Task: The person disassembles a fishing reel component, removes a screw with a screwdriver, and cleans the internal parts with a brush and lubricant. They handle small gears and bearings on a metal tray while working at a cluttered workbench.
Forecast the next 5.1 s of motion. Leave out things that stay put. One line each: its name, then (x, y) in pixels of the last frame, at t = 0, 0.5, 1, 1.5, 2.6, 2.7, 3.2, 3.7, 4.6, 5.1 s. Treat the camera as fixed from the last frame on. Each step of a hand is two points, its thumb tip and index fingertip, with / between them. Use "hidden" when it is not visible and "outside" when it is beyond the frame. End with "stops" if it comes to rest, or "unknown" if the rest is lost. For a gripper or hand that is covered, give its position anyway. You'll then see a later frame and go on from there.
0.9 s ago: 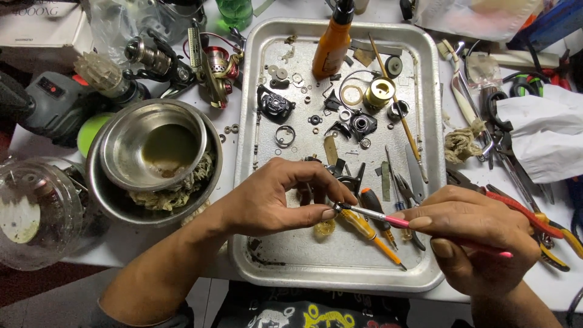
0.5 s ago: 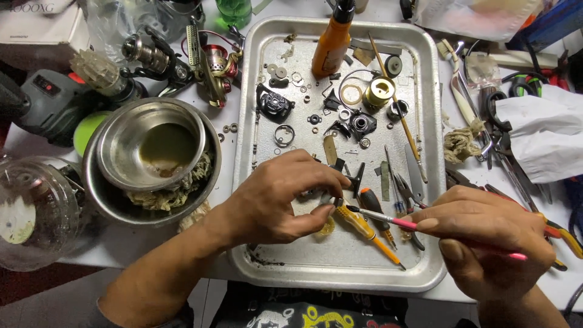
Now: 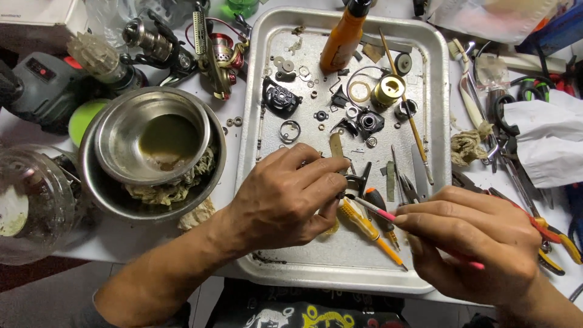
pink-handled small brush: (414, 231) (436, 236) (423, 251) (426, 247) (356, 249) (356, 250) (432, 248) (395, 254) (450, 245) (462, 250)
small metal bearing: (341, 196) (344, 199) (353, 188) (353, 191) hidden hidden (348, 178) (352, 185) (356, 207) (355, 205)
left hand: (335, 193)/(340, 182) (340, 206)/(345, 192) (345, 196)/(353, 184) (342, 196)/(350, 187) (334, 182)/(326, 186) (333, 182)/(327, 186) (340, 188)/(343, 177) (341, 193)/(352, 183) (344, 215)/(357, 202) (343, 214)/(355, 201)
right hand: (412, 224)/(401, 218) (428, 228)/(420, 216) (416, 261)/(410, 236) (424, 261)/(416, 237) (346, 259)/(350, 238) (348, 264)/(349, 239) (439, 267)/(423, 231) (389, 260)/(382, 242) (463, 255)/(433, 227) (475, 261)/(442, 233)

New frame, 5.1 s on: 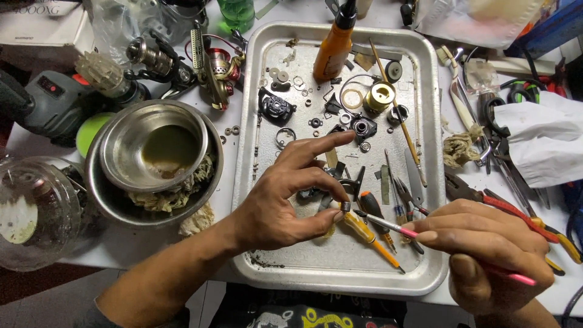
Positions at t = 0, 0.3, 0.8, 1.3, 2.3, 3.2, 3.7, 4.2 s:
pink-handled small brush: (444, 246) (437, 246) (384, 231) (384, 240) (361, 253) stops
small metal bearing: (345, 207) (345, 205) (337, 186) (335, 184) (340, 195) (357, 214) (358, 215) (373, 161)
left hand: (334, 215)/(345, 203) (335, 215)/(344, 202) (328, 196)/(333, 183) (327, 194)/(331, 179) (333, 201)/(338, 189) (350, 213)/(354, 205) (331, 216)/(357, 204) (326, 166)/(321, 160)
right hand: (457, 256)/(428, 232) (447, 256)/(419, 230) (390, 246)/(365, 227) (372, 246)/(374, 233) (357, 261)/(374, 260) (356, 233)/(367, 204) (354, 221)/(359, 204) (375, 170)/(375, 161)

